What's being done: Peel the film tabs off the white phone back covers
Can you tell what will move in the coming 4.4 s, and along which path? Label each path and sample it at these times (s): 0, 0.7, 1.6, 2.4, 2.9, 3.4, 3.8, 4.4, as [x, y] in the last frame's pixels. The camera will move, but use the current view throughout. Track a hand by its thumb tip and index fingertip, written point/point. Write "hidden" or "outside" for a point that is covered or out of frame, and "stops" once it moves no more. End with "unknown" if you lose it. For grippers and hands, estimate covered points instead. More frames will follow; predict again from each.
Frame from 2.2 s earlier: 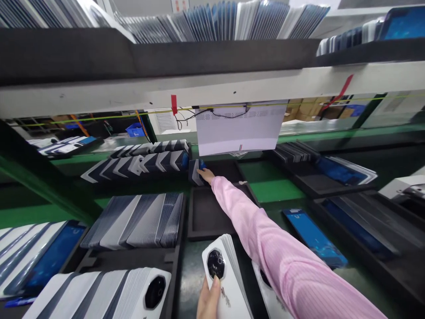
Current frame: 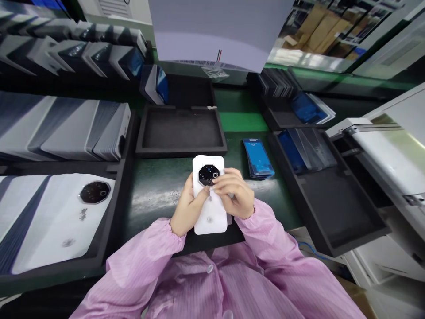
stack of white phone back covers: [209, 195] [207, 191] [210, 193] [210, 194] [213, 196] [209, 187] [182, 176] [196, 184]
white phone back cover: [210, 196] [209, 193] [212, 195] [212, 196] [215, 197] [260, 174] [221, 202] [224, 226]
left hand: [210, 184]/[206, 173] [208, 188]/[206, 173] [209, 188]/[207, 174] [210, 187]/[207, 175] [214, 188]/[204, 172] [200, 178]/[193, 167] [169, 166]/[168, 155] [192, 172]/[187, 164]
right hand: [218, 190]/[219, 194] [221, 200]/[223, 202] [222, 204]/[223, 206] [222, 199]/[223, 200] [214, 185]/[225, 157] [265, 162]/[271, 152] [220, 187]/[224, 175] [209, 187]/[217, 188]

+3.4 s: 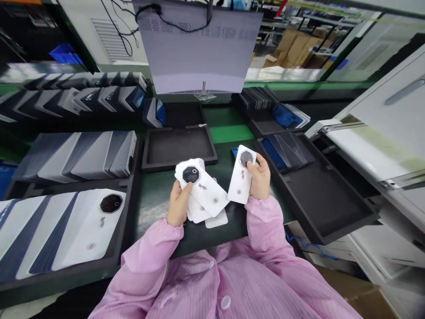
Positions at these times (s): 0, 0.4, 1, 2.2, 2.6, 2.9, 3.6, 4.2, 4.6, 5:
stack of white phone back covers: [201, 190] [179, 182] [191, 188] [197, 193] stops
white phone back cover: [242, 175] [215, 203] [215, 219] [215, 219] [215, 219] hidden hidden hidden hidden hidden
left hand: [192, 182]/[188, 175] [168, 175]/[167, 167] [186, 178]/[183, 173] [197, 185]/[190, 173] [195, 184]/[190, 173] [196, 185]/[192, 175] [198, 187]/[192, 177] [198, 191]/[193, 176] [199, 192]/[192, 175] [197, 189]/[192, 177]
right hand: [244, 164]/[251, 156] [214, 190]/[216, 180] [201, 188]/[208, 190] [204, 178]/[203, 180] [202, 195]/[200, 193] [203, 196]/[203, 196] [204, 201]/[205, 202] [201, 205]/[202, 206] stops

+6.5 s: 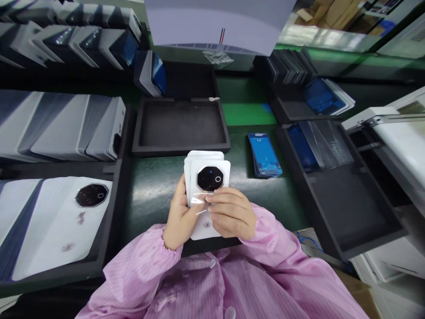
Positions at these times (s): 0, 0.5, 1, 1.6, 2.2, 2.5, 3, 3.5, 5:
right hand: [211, 220]/[211, 219] [213, 219]/[211, 217] [213, 220]/[211, 219] [220, 195]/[219, 195] [216, 216]/[217, 221] [217, 220]/[217, 222] [225, 222]/[220, 225] [223, 221]/[219, 223] [216, 217]/[215, 215]

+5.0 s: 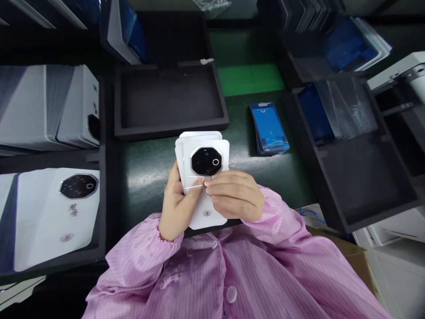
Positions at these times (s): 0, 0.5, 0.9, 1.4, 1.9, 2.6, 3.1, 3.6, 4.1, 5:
stack of white phone back covers: [202, 179] [202, 178] [201, 179] [199, 180] [202, 182] [192, 174] [203, 178] [203, 178] [203, 179] [204, 183]
white phone back cover: [207, 183] [208, 183] [208, 183] [205, 185] [203, 188] [227, 190] [230, 227] stops
left hand: [204, 179]/[196, 159] [204, 180]/[192, 155] [205, 179]/[195, 158] [203, 179]/[192, 154] [204, 176]/[194, 152] [186, 161]/[181, 145] [203, 167]/[194, 147] [202, 167]/[193, 147] [202, 171]/[193, 149] [202, 177]/[193, 152]
right hand: [212, 202]/[211, 201] [214, 205]/[213, 207] [214, 203]/[214, 205] [213, 196]/[213, 204] [210, 173]/[226, 134] [227, 159]/[230, 148] [210, 152]/[214, 145] [214, 171]/[211, 176] [214, 189]/[207, 197] [214, 198]/[211, 204]

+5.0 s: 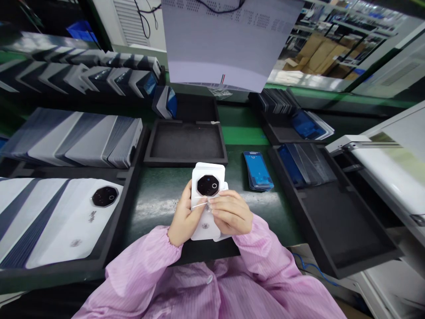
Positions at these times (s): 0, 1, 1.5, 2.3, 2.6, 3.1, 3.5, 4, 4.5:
white phone back cover: [207, 204] [209, 206] [246, 185] [229, 229] [229, 229] hidden hidden hidden hidden
left hand: [205, 197]/[201, 178] [208, 196]/[199, 179] [200, 186]/[195, 176] [211, 200]/[208, 181] [211, 198]/[208, 182] [207, 196]/[205, 181] stops
right hand: [213, 214]/[211, 216] [214, 194]/[225, 171] [257, 171]/[265, 162] [216, 190]/[220, 184] [220, 190]/[221, 192] [214, 210]/[213, 212] [215, 213]/[215, 214] stops

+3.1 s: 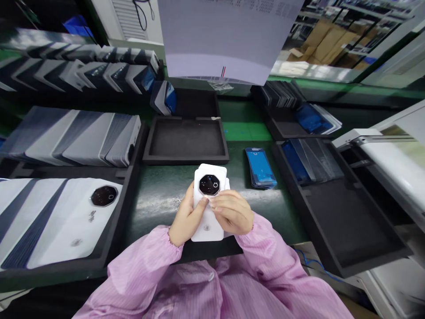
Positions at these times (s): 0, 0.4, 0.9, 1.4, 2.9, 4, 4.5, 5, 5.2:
stack of white phone back covers: [208, 203] [209, 203] [209, 203] [209, 203] [207, 218] [210, 204] stops
white phone back cover: [209, 204] [208, 204] [209, 204] [209, 204] [231, 188] [227, 226] [227, 226] hidden hidden
right hand: [214, 209]/[213, 212] [215, 213]/[215, 215] [216, 215]/[214, 217] [215, 216]/[213, 217] [245, 174]/[254, 166] [222, 185]/[224, 184] [215, 213]/[213, 215] [216, 217]/[215, 219] [216, 218]/[215, 220]

